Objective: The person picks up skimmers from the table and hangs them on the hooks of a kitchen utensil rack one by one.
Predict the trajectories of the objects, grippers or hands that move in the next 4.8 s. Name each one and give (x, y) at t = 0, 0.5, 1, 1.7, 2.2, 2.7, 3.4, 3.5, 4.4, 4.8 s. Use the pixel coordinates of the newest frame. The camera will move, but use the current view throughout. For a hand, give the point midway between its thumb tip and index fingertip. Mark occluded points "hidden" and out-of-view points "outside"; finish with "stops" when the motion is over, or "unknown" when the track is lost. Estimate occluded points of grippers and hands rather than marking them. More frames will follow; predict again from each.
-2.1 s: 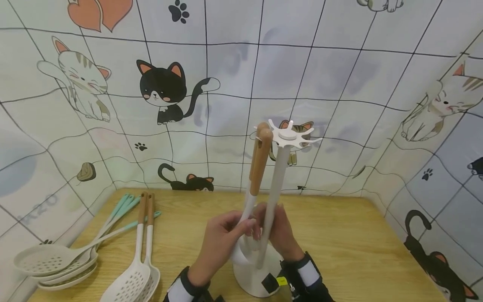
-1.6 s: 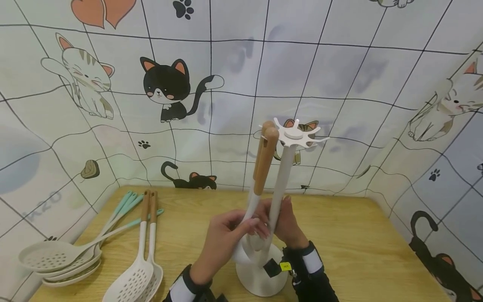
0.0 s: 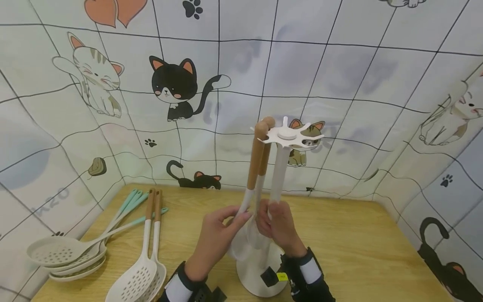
white ladle with wooden handle: (248, 195) (257, 185) stops
white skimmer with wooden handle: (146, 239) (146, 239) (146, 239) (146, 240) (146, 239) (146, 237) (144, 228) (145, 226) (156, 208) (169, 206)
left hand: (253, 212) (233, 209) (170, 220) (146, 240) (149, 242) (152, 240) (150, 222) (151, 219) (165, 204) (180, 207)

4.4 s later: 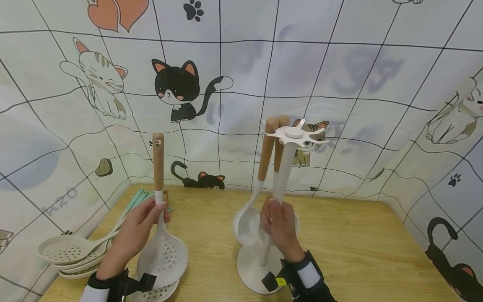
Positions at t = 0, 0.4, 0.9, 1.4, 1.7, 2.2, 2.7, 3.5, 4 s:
white skimmer with wooden handle: (160, 209) (172, 208) (188, 204) (199, 200) (204, 199) (217, 202) (224, 204) (231, 205) (235, 204)
left hand: (169, 204) (183, 208) (200, 207) (205, 205) (210, 205) (221, 206) (227, 209) (234, 209) (238, 209)

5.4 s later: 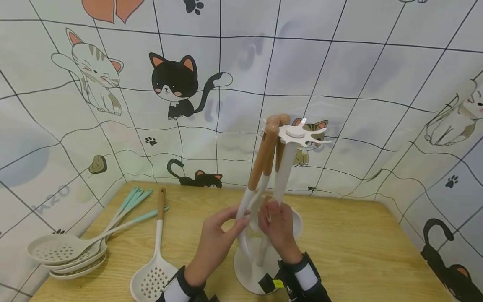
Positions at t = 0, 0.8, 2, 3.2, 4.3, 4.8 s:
white skimmer with wooden handle: (245, 200) (244, 201) (247, 180) stops
white skimmer with wooden handle: (158, 237) (158, 237) (158, 235) (159, 233) (164, 227) (173, 225)
left hand: (252, 215) (242, 212) (162, 238) (164, 241) (170, 227) (180, 222)
right hand: (271, 211) (273, 221) (277, 219) (272, 213) (268, 216) (268, 217)

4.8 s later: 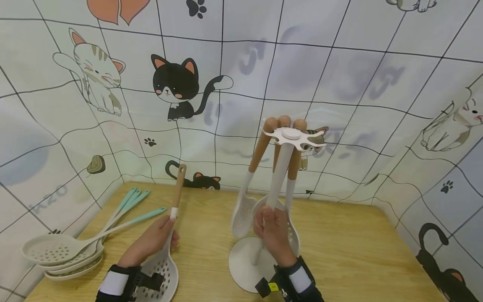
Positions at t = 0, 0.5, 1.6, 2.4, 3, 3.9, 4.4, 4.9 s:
white skimmer with wooden handle: (171, 226) (170, 222) (181, 209) (187, 202) (210, 206) (225, 202) (226, 202) (231, 200)
left hand: (178, 223) (177, 218) (189, 206) (196, 207) (216, 214) (232, 209) (234, 209) (238, 208)

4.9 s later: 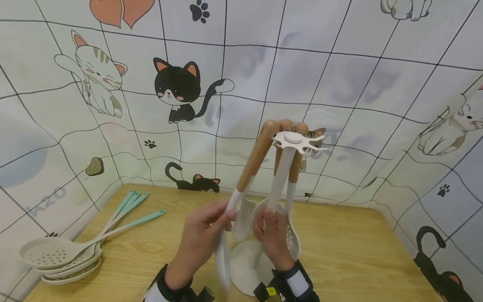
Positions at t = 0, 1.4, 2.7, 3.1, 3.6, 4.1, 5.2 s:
white skimmer with wooden handle: (233, 202) (242, 206) (243, 202) (246, 199) stops
left hand: (239, 210) (248, 215) (238, 214) (215, 216) (186, 214) (147, 220) (123, 229)

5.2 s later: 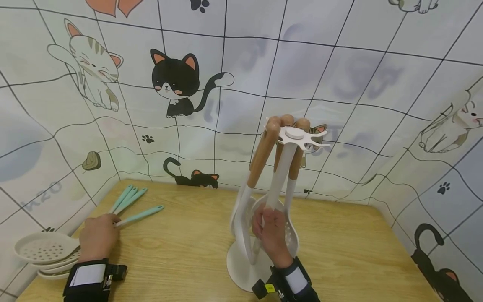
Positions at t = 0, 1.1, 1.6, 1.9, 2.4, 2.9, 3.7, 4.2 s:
white skimmer with teal handle: (92, 234) (107, 215) (121, 205) (125, 199) (142, 197) (167, 198) (205, 220) (226, 222)
left hand: (121, 225) (127, 204) (133, 192) (133, 185) (150, 182) (172, 186) (213, 208) (231, 207)

